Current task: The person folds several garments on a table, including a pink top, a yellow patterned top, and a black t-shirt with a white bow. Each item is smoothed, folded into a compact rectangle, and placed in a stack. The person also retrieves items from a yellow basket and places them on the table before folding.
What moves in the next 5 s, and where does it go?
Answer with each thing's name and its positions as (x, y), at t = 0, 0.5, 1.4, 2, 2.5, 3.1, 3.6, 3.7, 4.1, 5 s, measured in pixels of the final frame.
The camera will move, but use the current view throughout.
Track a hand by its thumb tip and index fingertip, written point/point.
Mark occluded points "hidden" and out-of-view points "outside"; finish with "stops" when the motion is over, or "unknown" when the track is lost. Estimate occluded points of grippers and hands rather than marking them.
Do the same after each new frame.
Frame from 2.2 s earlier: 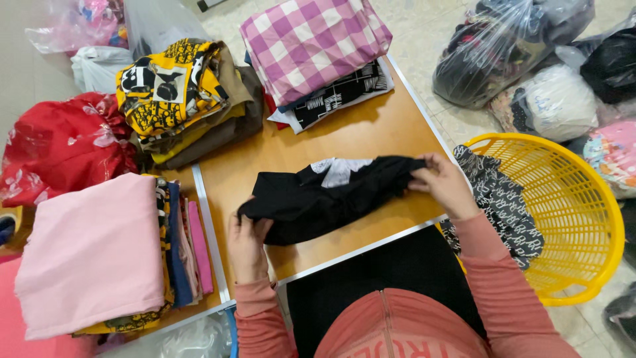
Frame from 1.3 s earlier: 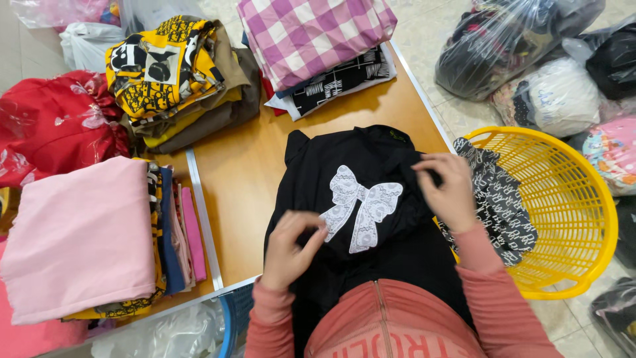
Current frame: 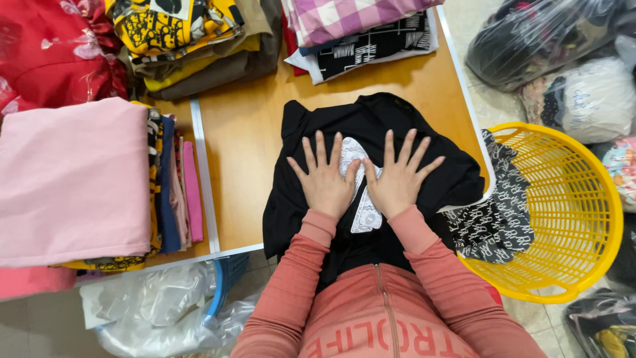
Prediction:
black t-shirt with white bow: (362, 187) (366, 185) (366, 191) (367, 195) (373, 195) (371, 191) (372, 193) (374, 191) (373, 190) (372, 176)
left hand: (358, 161)/(338, 134) (354, 161)/(335, 135) (349, 173)/(335, 144) (346, 183)/(330, 159) (326, 138)/(326, 129) (330, 106)/(328, 103) (355, 92)/(347, 82) (355, 97)/(348, 77) (369, 141)/(362, 115) (358, 116)/(347, 92)
right hand: (366, 159)/(392, 131) (367, 155)/(389, 122) (365, 164)/(381, 125) (388, 159)/(394, 134) (387, 151)/(419, 118) (387, 149)/(417, 116) (387, 149)/(417, 117) (388, 148)/(417, 115) (388, 148)/(414, 116) (381, 124)/(392, 92)

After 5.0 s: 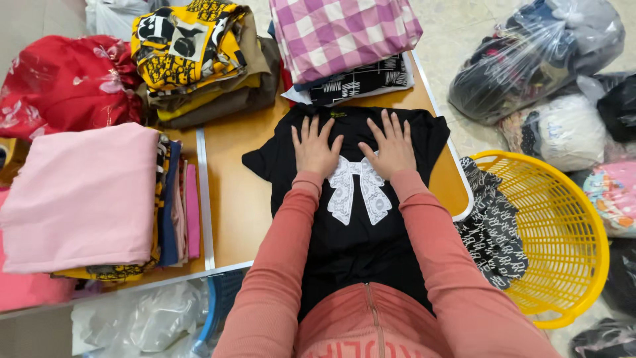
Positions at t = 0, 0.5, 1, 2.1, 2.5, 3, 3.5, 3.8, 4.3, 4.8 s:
black t-shirt with white bow: (356, 191) (359, 192) (353, 198) (357, 200) (353, 200) (352, 203) stops
left hand: (340, 137)/(330, 119) (340, 142)/(331, 122) (276, 154)/(268, 142) (278, 160)/(263, 146) (271, 161)/(243, 144) (348, 177)/(333, 148) (355, 179)/(343, 155) stops
right hand: (360, 144)/(369, 117) (360, 145)/(371, 117) (363, 155)/(367, 127) (368, 155)/(371, 132) (367, 153)/(378, 125) (369, 156)/(380, 128) (405, 146)/(414, 129) (436, 150)/(454, 147) (494, 169)/(488, 163) (450, 155)/(464, 150)

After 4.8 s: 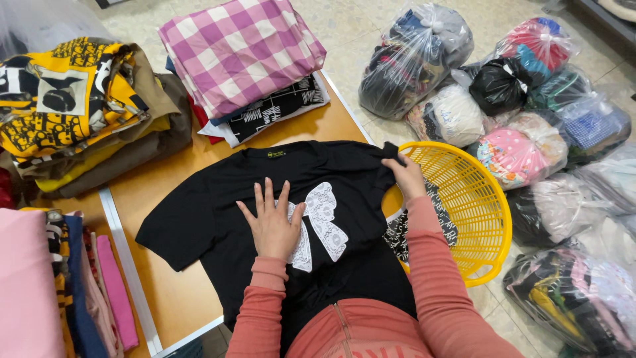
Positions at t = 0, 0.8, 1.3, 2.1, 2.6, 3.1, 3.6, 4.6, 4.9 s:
black t-shirt with white bow: (303, 229) (304, 228) (304, 231) (305, 232) (302, 234) (295, 238) (294, 238) (284, 241) (282, 244)
left hand: (303, 204)/(287, 182) (302, 205)/(287, 183) (303, 206)/(286, 185) (303, 207)/(286, 186) (303, 207)/(285, 186) (301, 208)/(283, 188) (292, 205)/(293, 202) (283, 203)/(279, 207) (280, 202)/(279, 205)
right hand: (385, 160)/(394, 153) (404, 162)/(388, 167) (416, 166)/(406, 157) (404, 154)/(404, 145) (371, 185)/(379, 175) (326, 236)/(323, 217) (331, 244)/(330, 235) (308, 264)/(303, 256) (314, 278)/(311, 272)

